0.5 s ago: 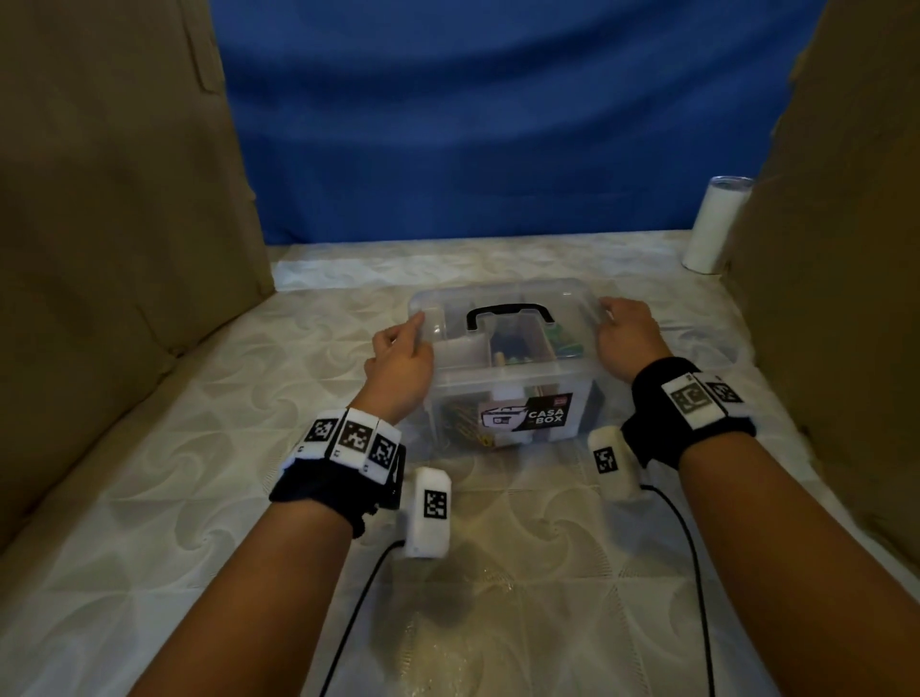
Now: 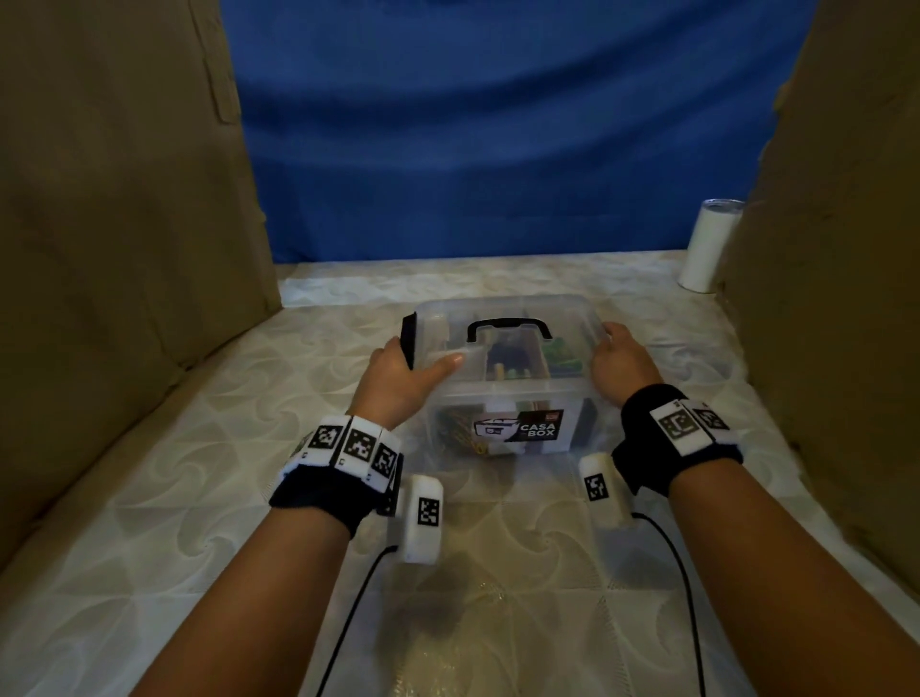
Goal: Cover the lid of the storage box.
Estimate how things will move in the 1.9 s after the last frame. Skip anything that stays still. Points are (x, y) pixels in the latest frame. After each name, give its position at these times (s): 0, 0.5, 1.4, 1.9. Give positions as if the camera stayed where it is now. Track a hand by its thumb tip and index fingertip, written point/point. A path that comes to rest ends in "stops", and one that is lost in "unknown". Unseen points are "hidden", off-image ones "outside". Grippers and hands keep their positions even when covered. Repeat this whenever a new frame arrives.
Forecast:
black box latch: (408, 338) (420, 323) (421, 323) (419, 334)
left hand: (466, 351)/(426, 345) (476, 349)/(419, 337) (473, 345)/(418, 327) (454, 348)/(428, 336)
right hand: (602, 344)/(604, 327) (582, 333)/(600, 333) (540, 323)/(594, 304) (561, 337)/(593, 311)

